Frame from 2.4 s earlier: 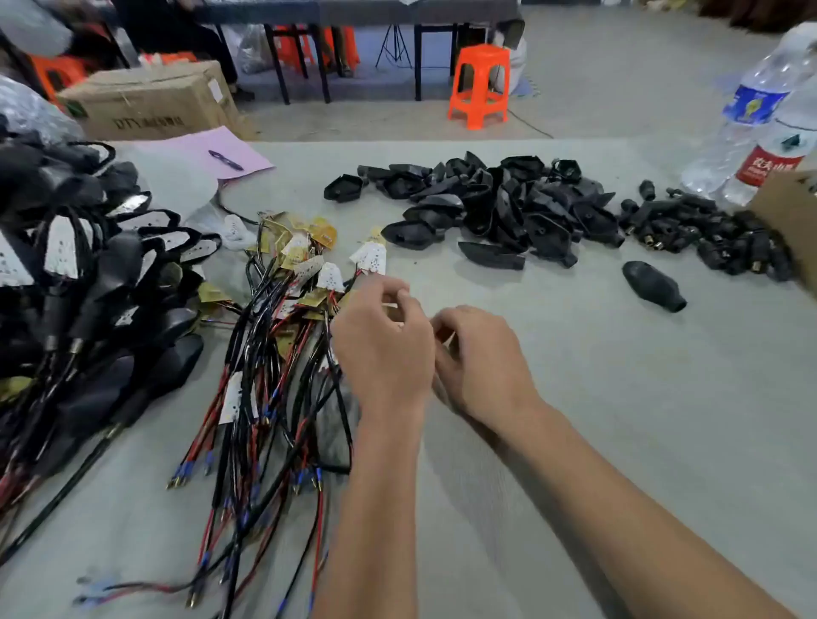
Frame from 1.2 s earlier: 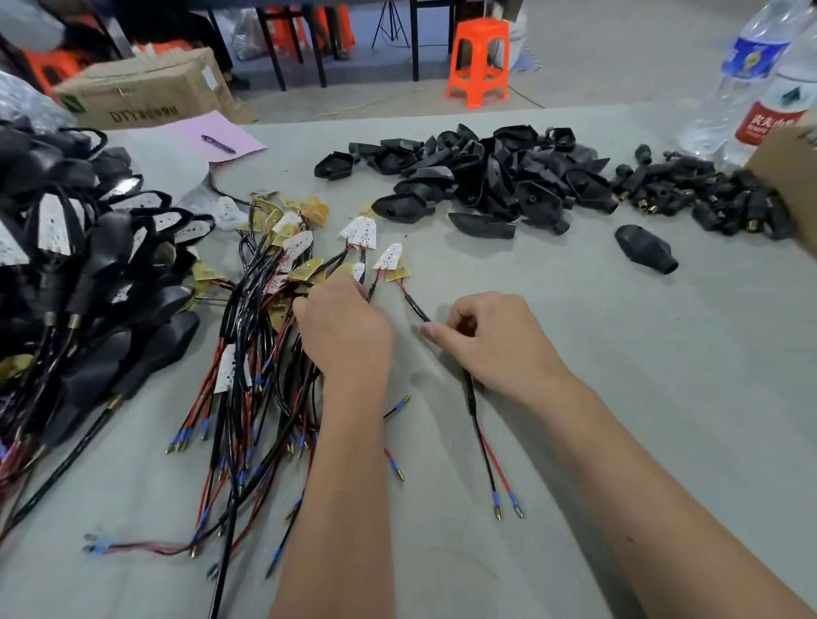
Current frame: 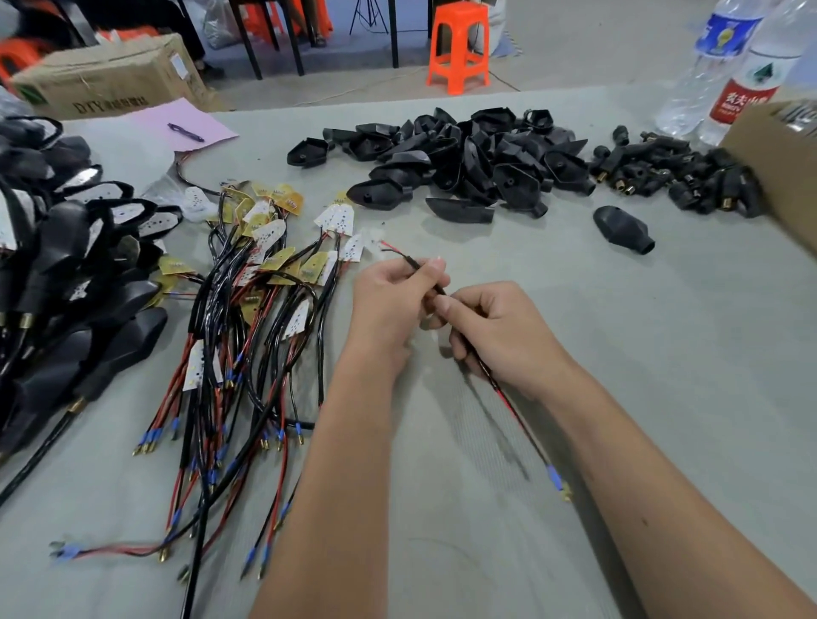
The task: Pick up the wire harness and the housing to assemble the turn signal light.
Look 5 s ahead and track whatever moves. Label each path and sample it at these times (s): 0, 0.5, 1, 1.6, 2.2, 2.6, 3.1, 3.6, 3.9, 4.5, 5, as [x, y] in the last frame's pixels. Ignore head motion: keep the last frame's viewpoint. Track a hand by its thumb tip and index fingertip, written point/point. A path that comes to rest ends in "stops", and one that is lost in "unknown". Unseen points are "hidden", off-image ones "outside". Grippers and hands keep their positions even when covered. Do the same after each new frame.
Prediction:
wire harness with white LED board: [457, 325] [441, 300] [465, 328] [510, 300] [515, 252] [540, 246] [562, 260] [551, 263] [541, 265] [533, 266] [522, 257]
black turn signal housing: [460, 211] [460, 211] [460, 211] [462, 202] [449, 263] [457, 277] [456, 289] [456, 290] [463, 294] [468, 281] [466, 274]
left hand: [437, 265]/[441, 280] [408, 266]/[409, 270] [443, 261]/[449, 279] [483, 214]/[466, 220] [444, 281]/[440, 279] [429, 312]/[445, 290] [437, 312]/[434, 292] [439, 315]/[432, 296] [445, 317]/[436, 300] [450, 296]/[433, 287] [421, 282]/[420, 281]
right hand: [437, 301]/[437, 333] [436, 343]/[454, 354] [467, 296]/[464, 339] [490, 288]/[482, 285] [496, 283]/[492, 282] [506, 268]/[493, 266] [505, 275]/[511, 271] [488, 288]/[496, 281] [486, 292]/[498, 287] [490, 263]/[484, 274] [526, 241]/[502, 258]

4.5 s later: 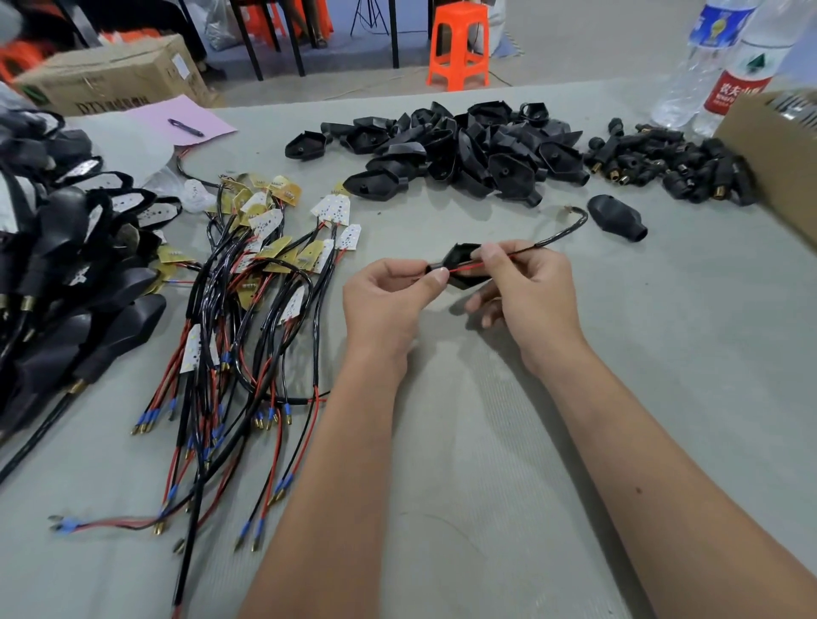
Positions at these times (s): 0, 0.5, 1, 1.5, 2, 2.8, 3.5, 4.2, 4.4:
wire harness with white LED board: [526, 249] [515, 240] [481, 249] [491, 254] [449, 249] [383, 262] [358, 257] [356, 258] [347, 261]
left hand: [444, 280]/[427, 272] [416, 266]/[415, 266] [432, 263]/[429, 261] [417, 256]/[412, 261] [421, 260]/[411, 254] [412, 261]/[404, 257] [436, 264]/[420, 255] [447, 272]/[453, 271] [433, 265]/[434, 259]
right hand: [483, 246]/[477, 259] [518, 224]/[495, 242] [496, 239]/[489, 252] [519, 236]/[508, 241] [491, 257]/[498, 246] [504, 246]/[503, 247] [488, 255]/[485, 258] [485, 258]/[496, 255] [480, 256]/[488, 256]

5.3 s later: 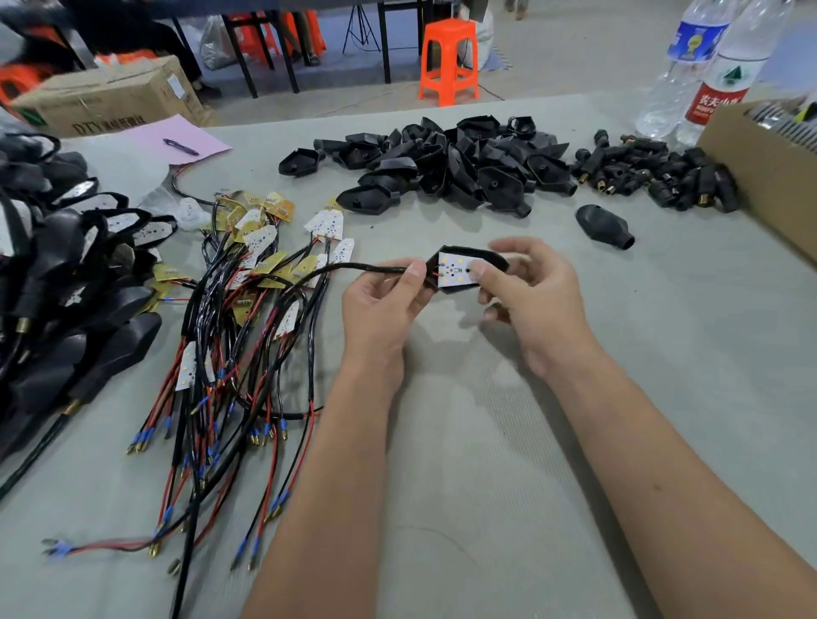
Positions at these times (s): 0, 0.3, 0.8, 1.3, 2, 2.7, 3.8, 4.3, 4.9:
wire harness with white LED board: [334, 267] [328, 263] [326, 257] [332, 264] [335, 267] [353, 270] [394, 233] [372, 237] [350, 292]
black turn signal housing: [465, 269] [461, 275] [454, 280] [461, 277] [468, 278] [479, 274] [542, 253] [525, 263] [499, 315]
left hand: [418, 269]/[421, 267] [433, 275]/[434, 268] [428, 273]/[437, 269] [403, 265]/[399, 260] [397, 265]/[395, 267] [410, 267]/[409, 267] [356, 226]/[360, 230] [307, 243]/[310, 239] [260, 251]/[293, 238]
right hand: [473, 269]/[490, 252] [471, 278]/[465, 279] [465, 283]/[460, 279] [475, 279]/[484, 281] [477, 279]/[489, 279] [491, 276]/[504, 275] [535, 259]/[538, 238] [533, 258]/[527, 246] [500, 304]/[513, 305]

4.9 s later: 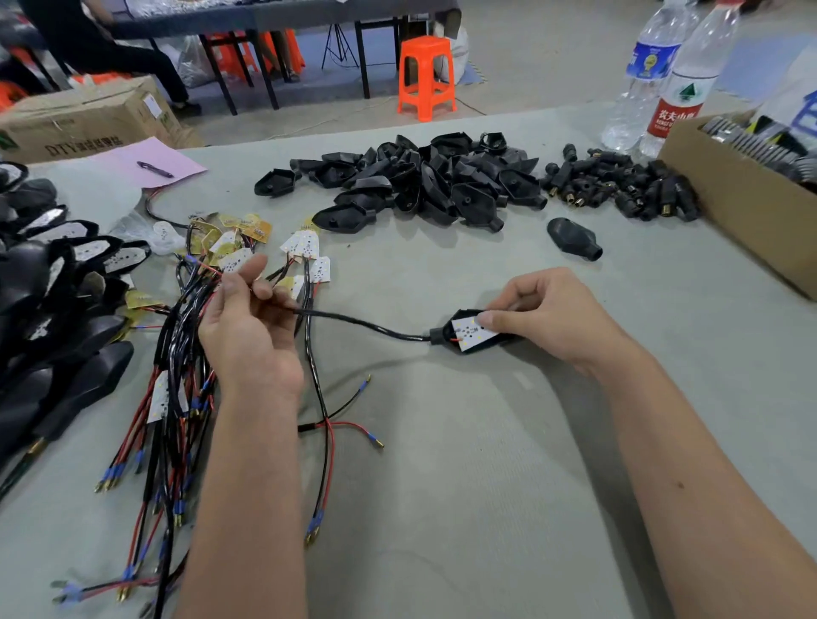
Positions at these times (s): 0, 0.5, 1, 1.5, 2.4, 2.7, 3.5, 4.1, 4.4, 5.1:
wire harness with white LED board: [325, 314] [479, 237] [496, 260] [491, 250] [416, 294] [417, 304] [419, 299] [426, 297] [427, 301] [445, 335]
black turn signal housing: [475, 331] [500, 371] [487, 475] stops
black rubber stem with brass thread: hidden hidden hidden hidden [495, 262] [494, 273] [498, 274] [494, 263] [480, 260] [518, 253]
left hand: [233, 277]/[267, 263] [485, 236]/[490, 245] [511, 254]/[521, 259] [494, 249]/[503, 246] [444, 279]/[442, 283] [449, 288]/[446, 294] [451, 282]/[451, 286] [443, 288]/[457, 279] [450, 283]/[446, 279] [455, 295]/[437, 283]
right hand: [475, 320]/[488, 320] [479, 385]/[527, 393] [603, 169]/[600, 197] [582, 215]/[587, 213] [519, 245]/[498, 249] [498, 258]/[492, 251] [498, 259]/[497, 258] [485, 268]/[492, 249] [469, 263]/[469, 260] [509, 251]/[510, 248]

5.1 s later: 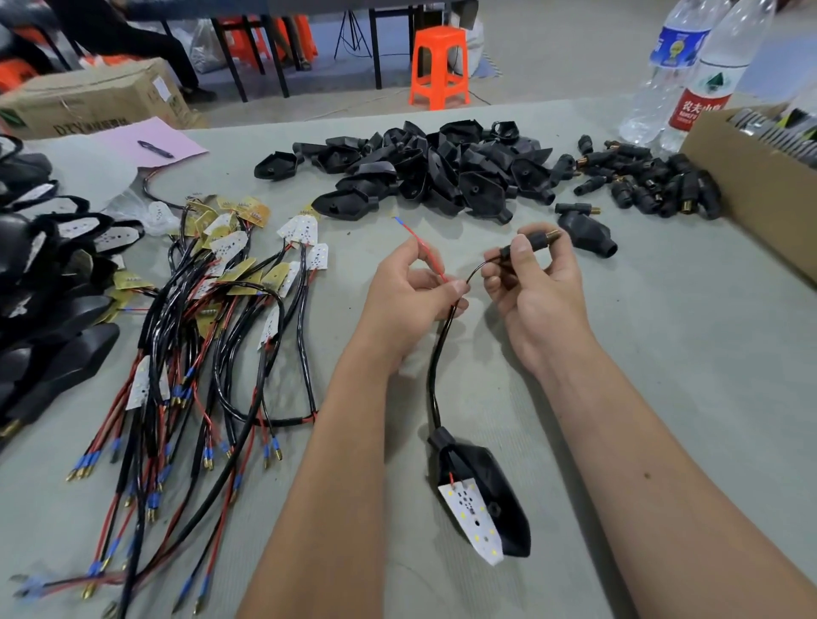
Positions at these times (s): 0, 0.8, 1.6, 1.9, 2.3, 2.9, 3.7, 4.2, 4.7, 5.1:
wire harness with white LED board: [444, 329] [439, 325] [434, 330] [448, 328] [437, 331] [475, 325] [472, 325] [471, 325] [455, 319] [461, 318]
black rubber stem with brass thread: [526, 245] [487, 259] [476, 274] [470, 276] [458, 283] [501, 260] [494, 261] [489, 263] [477, 261] [484, 258]
left hand: [456, 287]/[438, 274] [458, 276]/[431, 267] [443, 279]/[442, 252] [418, 252]/[419, 244] [418, 266]/[432, 257] [434, 287]/[460, 277] [449, 278]/[452, 288] [455, 275]/[456, 289] [445, 261]/[452, 272] [452, 258]/[462, 271]
right hand: [516, 242]/[518, 239] [493, 239]/[477, 249] [505, 241]/[481, 241] [526, 243]/[499, 249] [466, 267]/[479, 261] [518, 247]/[525, 249] [509, 246]/[517, 249] [504, 245]/[514, 247] [487, 254]/[505, 247] [496, 248]/[503, 245]

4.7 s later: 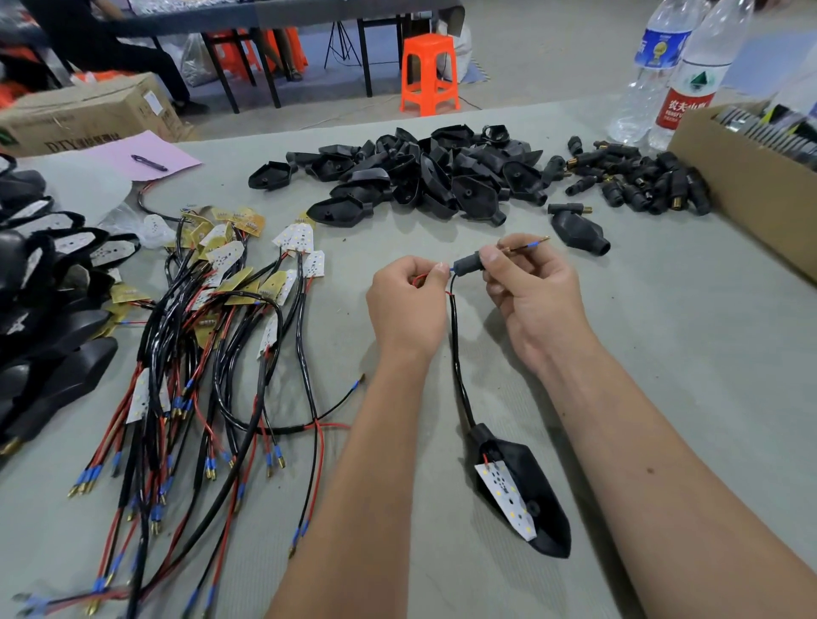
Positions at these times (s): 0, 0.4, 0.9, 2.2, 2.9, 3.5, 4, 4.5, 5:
wire harness with white LED board: [453, 322] [459, 321] [472, 317] [467, 329] [438, 299] [430, 294] [428, 295] stops
black turn signal housing: [521, 493] [521, 493] [521, 493] [521, 493] [521, 493] [521, 493] [521, 493] [521, 493] [409, 472]
black rubber stem with brass thread: [472, 263] [480, 260] [483, 256] [492, 257] [483, 262] [482, 267] [476, 269] [472, 270] [458, 275]
left hand: [441, 264]/[448, 275] [448, 261]/[458, 274] [449, 268]/[454, 268] [459, 282]/[469, 281] [456, 294]/[462, 284] [449, 285]/[450, 281] [444, 286]/[445, 289] [436, 299]/[440, 293] [432, 303]/[442, 285]
right hand: [483, 256]/[500, 248] [491, 250]/[498, 247] [496, 247]/[501, 245] [510, 239]/[500, 244] [501, 242]/[492, 251] [530, 242]/[509, 249] [498, 246]/[497, 247] [497, 256]/[493, 244] [533, 245]/[518, 242]

